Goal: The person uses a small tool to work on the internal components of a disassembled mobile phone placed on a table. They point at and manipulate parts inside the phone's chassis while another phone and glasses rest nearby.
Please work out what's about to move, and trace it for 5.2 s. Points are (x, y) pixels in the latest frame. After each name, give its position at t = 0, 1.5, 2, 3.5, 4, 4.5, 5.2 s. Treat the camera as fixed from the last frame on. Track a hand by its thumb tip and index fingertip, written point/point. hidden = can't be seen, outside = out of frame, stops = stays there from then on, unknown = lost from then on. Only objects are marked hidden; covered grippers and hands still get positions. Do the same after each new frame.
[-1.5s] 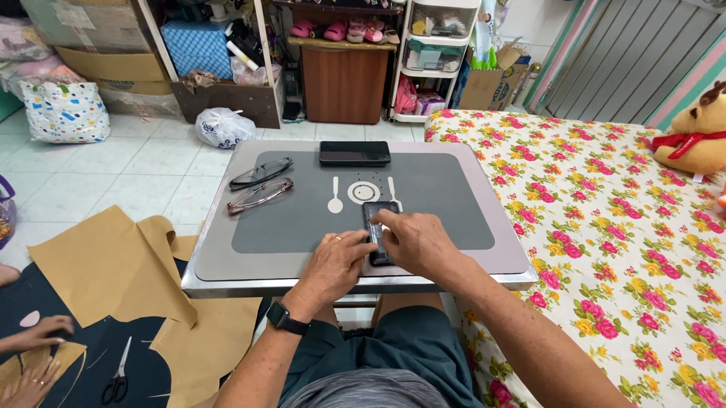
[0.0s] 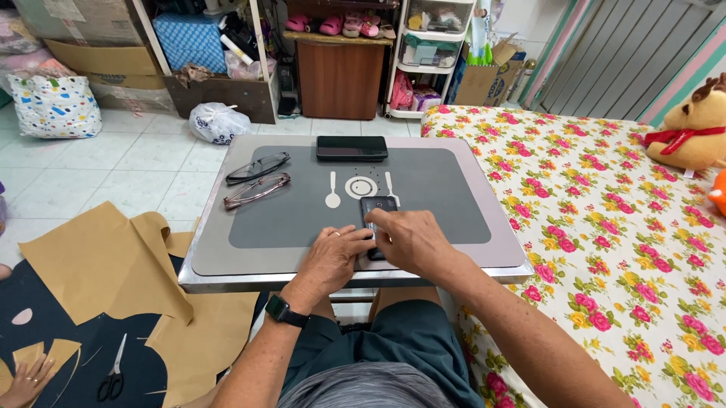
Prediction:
left hand: (357, 249)/(384, 246) (357, 246)/(378, 247) (354, 245)/(378, 245) (355, 249)/(380, 247) (358, 249)/(382, 246) (357, 251)/(384, 230) (354, 249)/(373, 226)
right hand: (381, 231)/(378, 229) (381, 234)/(366, 216) (385, 230)/(371, 220) (385, 227)/(380, 227) (383, 232)/(376, 231) (383, 232)/(381, 237) (380, 231)/(365, 229)

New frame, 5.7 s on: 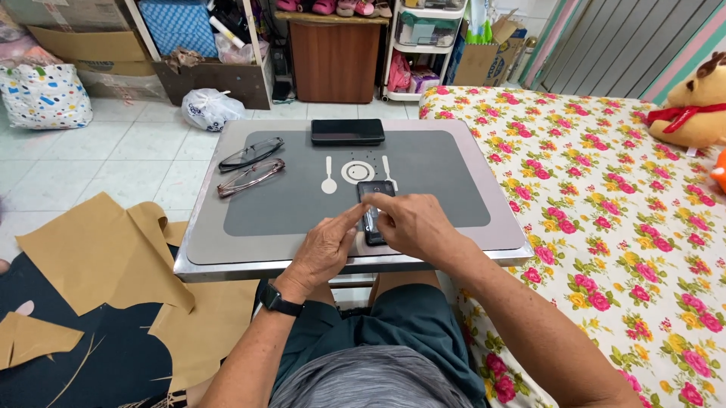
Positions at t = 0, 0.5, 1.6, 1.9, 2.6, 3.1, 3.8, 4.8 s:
left hand: (350, 232)/(370, 205) (359, 237)/(377, 233) stops

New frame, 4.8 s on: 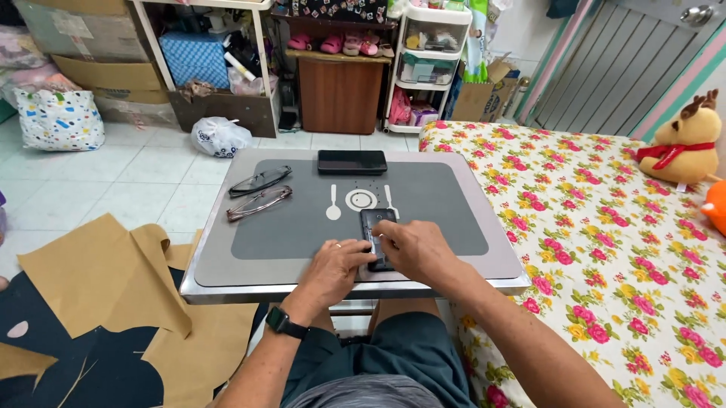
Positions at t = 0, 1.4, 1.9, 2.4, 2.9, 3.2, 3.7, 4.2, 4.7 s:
right hand: (385, 237)/(379, 235) (384, 240)/(370, 224) (384, 245)/(364, 225) (379, 244)/(363, 225) (384, 246)/(364, 225) (381, 242)/(371, 227) (377, 252)/(356, 230) (383, 248)/(365, 232) (384, 252)/(360, 227)

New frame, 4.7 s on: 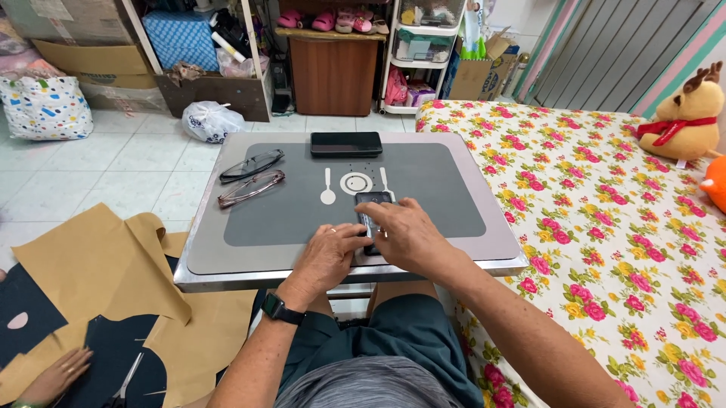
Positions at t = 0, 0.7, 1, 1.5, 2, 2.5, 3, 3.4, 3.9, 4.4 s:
right hand: (381, 234)/(355, 210) (378, 227)/(368, 214) (381, 233)/(362, 217) (380, 231)/(367, 220) (380, 232)/(365, 217) (377, 231)/(371, 224) (381, 225)/(369, 211) (382, 224)/(367, 208) (380, 220)/(367, 209) (381, 214)/(370, 208)

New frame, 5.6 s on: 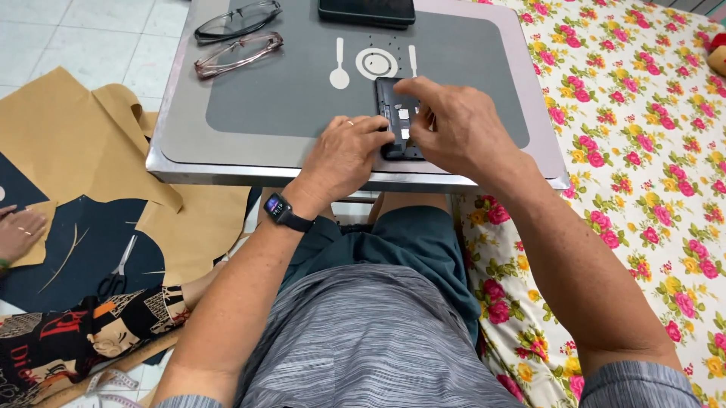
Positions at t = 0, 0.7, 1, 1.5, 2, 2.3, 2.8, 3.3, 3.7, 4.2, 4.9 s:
small precision screwdriver: (412, 136) (409, 136) (407, 134) hidden hidden hidden (402, 121) (401, 122) (400, 122) hidden hidden
left hand: (378, 143)/(397, 141) (365, 136)/(392, 134) (365, 136)/(392, 131) (376, 146)/(398, 142) stops
right hand: (420, 115)/(395, 90) (419, 116)/(393, 85) (411, 117)/(388, 89) (405, 125)/(386, 94) (410, 122)/(399, 103) (408, 125)/(393, 102) (409, 120)/(406, 118) (407, 126)/(400, 119) (413, 121)/(402, 112) (415, 122)/(407, 107) (408, 128)/(391, 111)

